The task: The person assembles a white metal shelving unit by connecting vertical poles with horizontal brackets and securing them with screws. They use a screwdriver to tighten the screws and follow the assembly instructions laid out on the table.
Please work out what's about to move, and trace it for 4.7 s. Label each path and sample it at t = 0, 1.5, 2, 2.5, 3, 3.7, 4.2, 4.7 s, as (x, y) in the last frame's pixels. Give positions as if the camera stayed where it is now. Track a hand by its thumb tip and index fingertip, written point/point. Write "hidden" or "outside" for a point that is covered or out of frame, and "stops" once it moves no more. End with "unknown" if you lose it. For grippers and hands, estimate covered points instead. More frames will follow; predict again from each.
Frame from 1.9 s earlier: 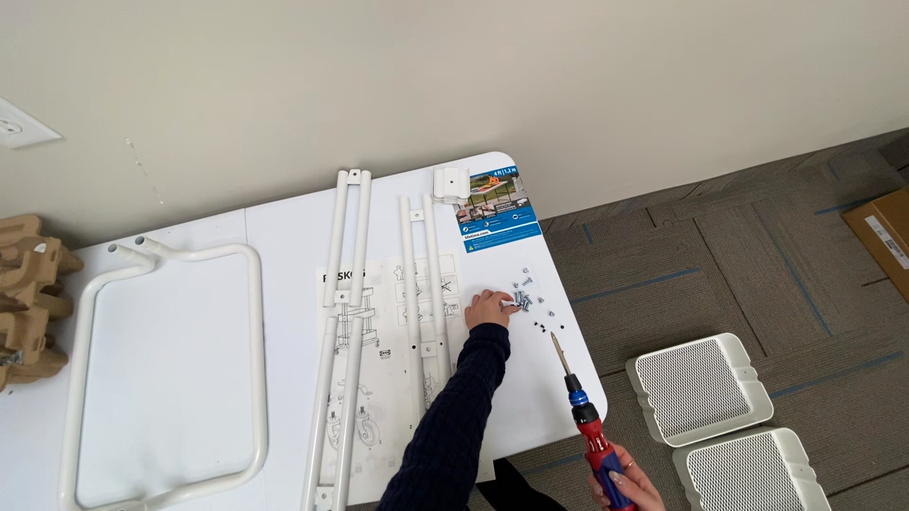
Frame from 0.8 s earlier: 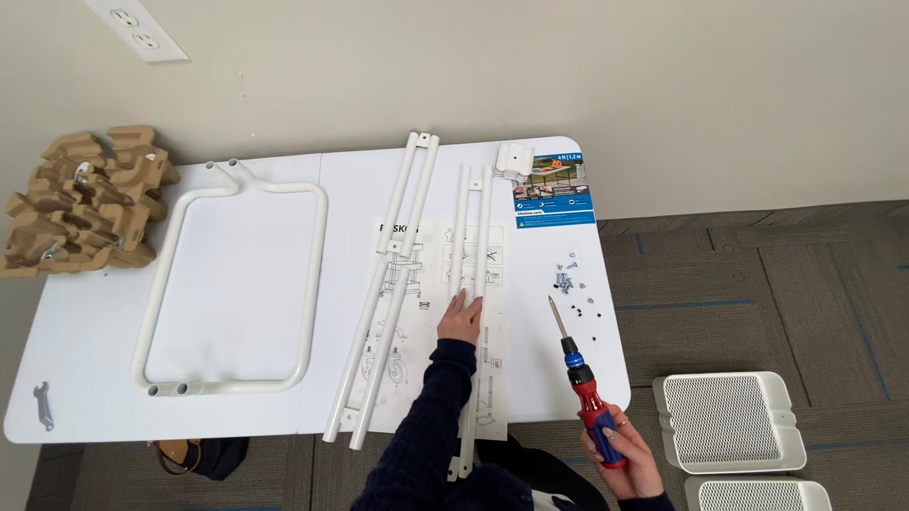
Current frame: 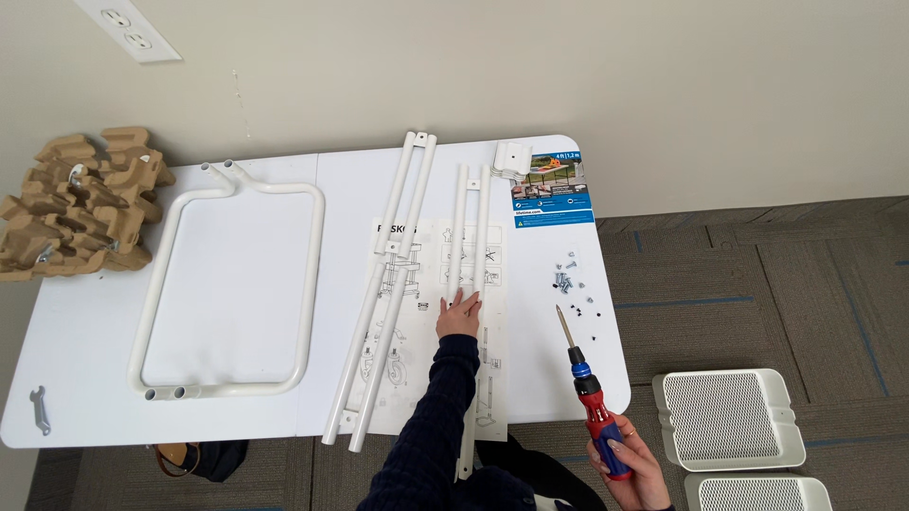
red and blue screwdriver: (589, 395) (578, 390) (578, 390) (559, 343) (547, 301) (520, 295) (491, 293) (491, 289)
left hand: (478, 301)/(478, 292) (482, 301)/(476, 303) (486, 298)/(478, 300) (483, 299)/(469, 301) (484, 299)/(466, 300) (464, 288)/(470, 278) (488, 303)/(489, 285) (492, 304)/(491, 282)
right hand: (611, 446)/(608, 420) (604, 435)/(596, 410) (605, 436)/(598, 410) (586, 376)/(588, 355) (564, 322)/(579, 302) (529, 297)/(546, 278) (497, 288)/(508, 271) (491, 285)/(504, 268)

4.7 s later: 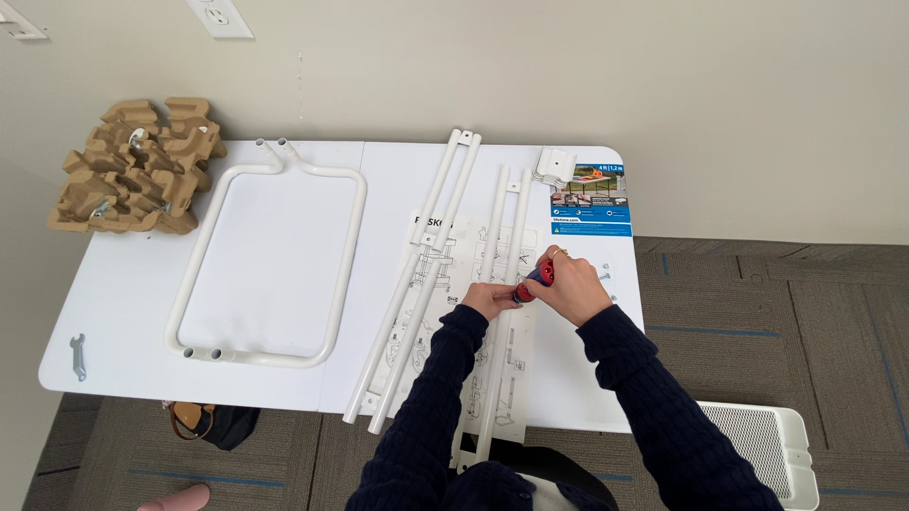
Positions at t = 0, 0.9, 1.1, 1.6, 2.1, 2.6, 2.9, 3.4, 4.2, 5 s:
red and blue screwdriver: (528, 290) (534, 286) (535, 289) (543, 288) (548, 284) (622, 302) (621, 301) (597, 300) (593, 299) (587, 295)
left hand: (522, 306)/(523, 285) (516, 318)/(506, 301) (517, 316)/(507, 303) (517, 313)/(506, 307) (523, 314)/(511, 301) (534, 309)/(523, 301) (521, 294)/(511, 291) (507, 304)/(497, 302) (507, 309)/(500, 298) (508, 311)/(503, 297)
right hand: (529, 286)/(542, 271) (537, 280)/(552, 268) (537, 281)/(555, 270) (546, 280)/(564, 271) (555, 274)/(575, 265) (634, 298)/(657, 293) (635, 300)/(658, 294) (614, 297)/(635, 288) (611, 300)/(629, 289) (605, 295)/(624, 283)

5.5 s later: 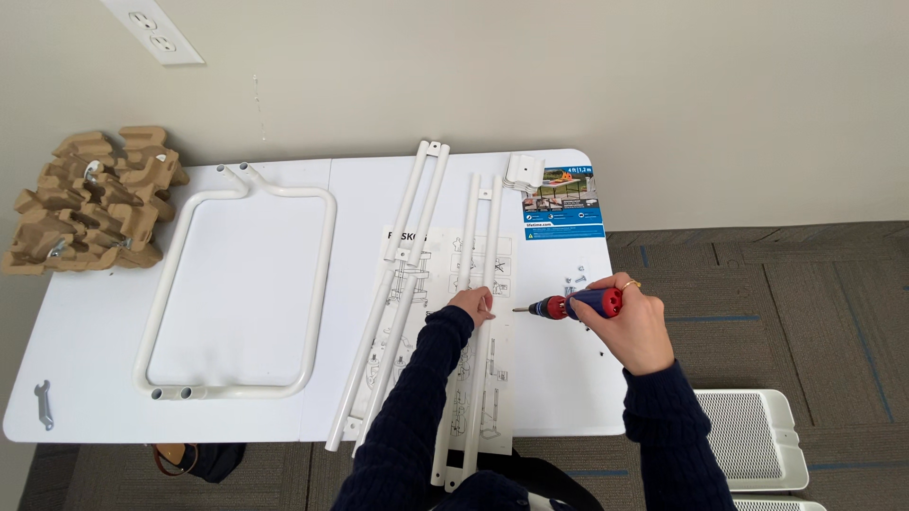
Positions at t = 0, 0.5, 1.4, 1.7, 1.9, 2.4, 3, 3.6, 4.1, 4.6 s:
red and blue screwdriver: (561, 307) (558, 309) (549, 313) (529, 308) (523, 308) (524, 303) (524, 301) (516, 301) (500, 291) (503, 289)
left hand: (494, 317)/(489, 307) (494, 317)/(486, 312) (496, 308)/(485, 303) (483, 302)/(480, 299) (476, 316)/(483, 300) (477, 331)/(495, 305) (477, 330)/(492, 305) (477, 330)/(491, 307) (489, 328)/(489, 306) (500, 320)/(494, 303)
right hand: (578, 308)/(595, 293) (572, 310)/(589, 295) (561, 310)/(578, 295) (540, 305)/(553, 293) (534, 303)/(547, 291) (533, 297)/(548, 288) (534, 296)/(548, 287) (522, 297)/(535, 284) (491, 272)/(514, 270) (500, 262)/(520, 263)

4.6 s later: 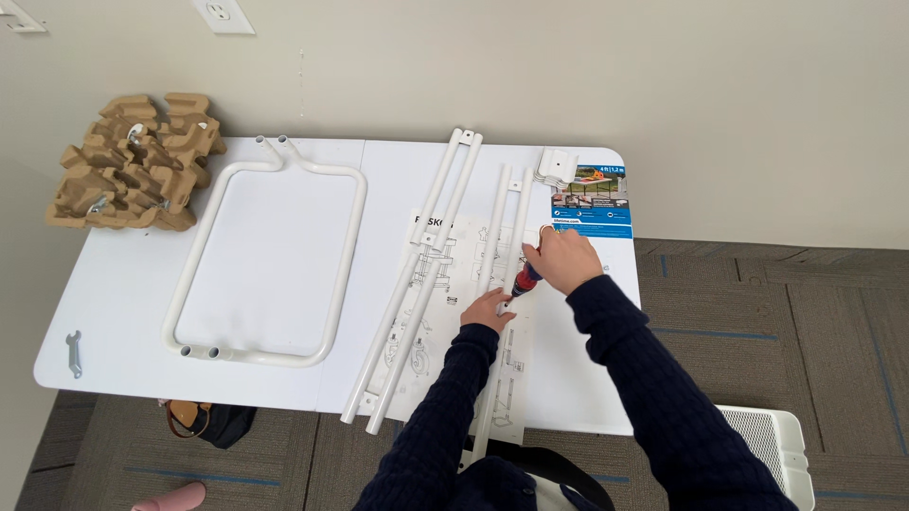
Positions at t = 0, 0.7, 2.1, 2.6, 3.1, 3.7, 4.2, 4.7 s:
red and blue screwdriver: (525, 280) (509, 265) (511, 286) (506, 285) (513, 285) (508, 287) (514, 281) (509, 290)
left hand: (516, 313)/(511, 297) (524, 280)/(514, 278) (526, 290)/(516, 280) (519, 286)/(510, 281) (528, 289)/(516, 282) stops
right hand: (526, 253)/(545, 256) (509, 274)/(507, 249) (494, 269)/(520, 238) (495, 274)/(512, 252) (504, 285)/(515, 255) (504, 283)/(510, 251) (505, 292)/(517, 256) (502, 276)/(519, 252)

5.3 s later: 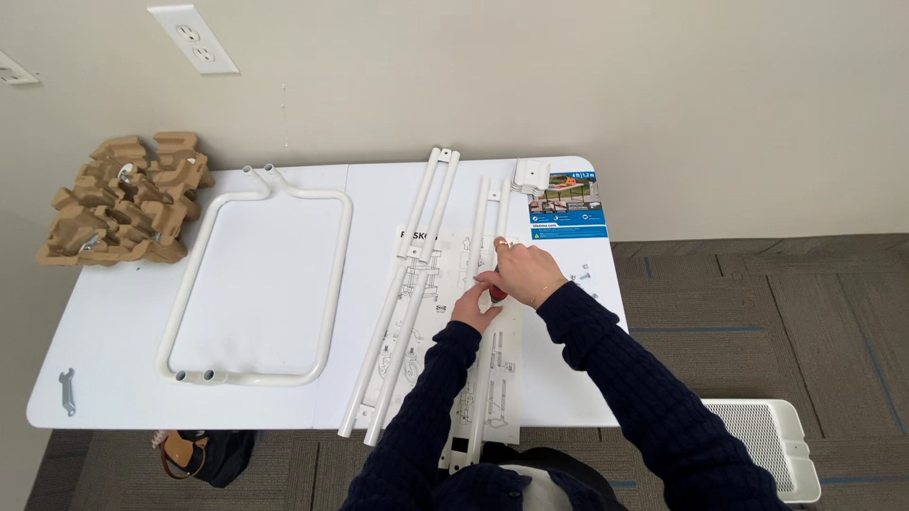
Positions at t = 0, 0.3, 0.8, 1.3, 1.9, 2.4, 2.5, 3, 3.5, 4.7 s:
red and blue screwdriver: (497, 291) (499, 289) (513, 292) (544, 281) (537, 318) (527, 322) (525, 321) (504, 326) stops
white double-pole assembly: (480, 312) (482, 309) (483, 306) (482, 304) (476, 303) (434, 299) (412, 293) (353, 283) (358, 281) (360, 289)
white double-pole assembly: (415, 254) (415, 254) (415, 254) (415, 254) (415, 254) (415, 254) (415, 254) (415, 254) (417, 254) (427, 227)
small black screw: hidden hidden hidden hidden (490, 304) (449, 297) (428, 289) (369, 282) (374, 284) hidden
left hand: (505, 307)/(490, 280) (501, 333)/(491, 302) (501, 333)/(492, 302) (501, 338)/(488, 302) (500, 333)/(453, 297) (461, 322)/(416, 285) (440, 315)/(392, 279) (376, 302)/(336, 272) (374, 301)/(340, 270) (364, 269)/(317, 224)
right hand: (484, 280)/(499, 251) (484, 272)/(507, 251) (506, 292)/(528, 270) (554, 283)/(573, 285) (543, 350)/(552, 323) (528, 360)/(532, 324) (525, 359)/(529, 324) (468, 344)/(488, 317) (412, 316)/(435, 306) (410, 220)/(447, 218)

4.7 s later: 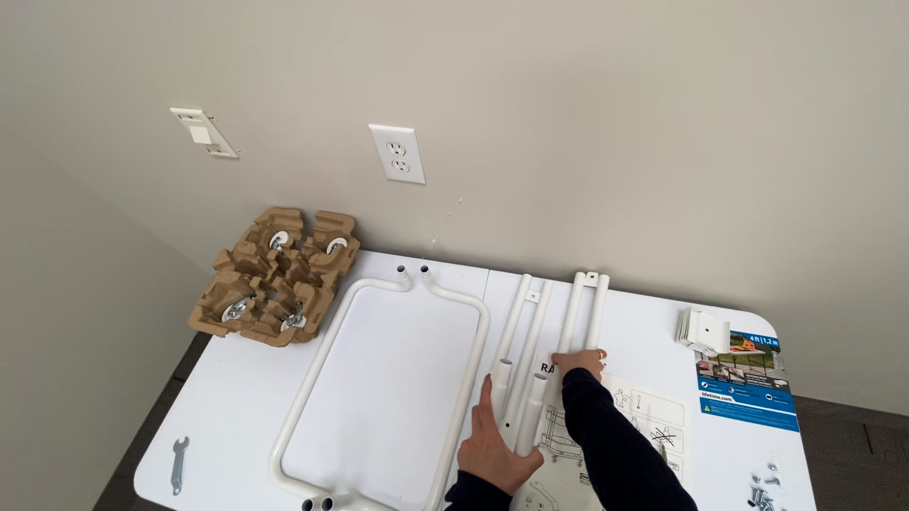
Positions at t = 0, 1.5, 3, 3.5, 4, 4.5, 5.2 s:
white double-pole assembly: (572, 369) outside outside outside outside (615, 502) (583, 456)
left hand: (536, 450)/(485, 378) outside/(558, 498) outside outside outside (563, 507)/(668, 510) (576, 447)/(579, 449)
right hand: (552, 355)/(591, 358) outside outside outside (612, 425)/(665, 387) (702, 393)/(717, 355) outside

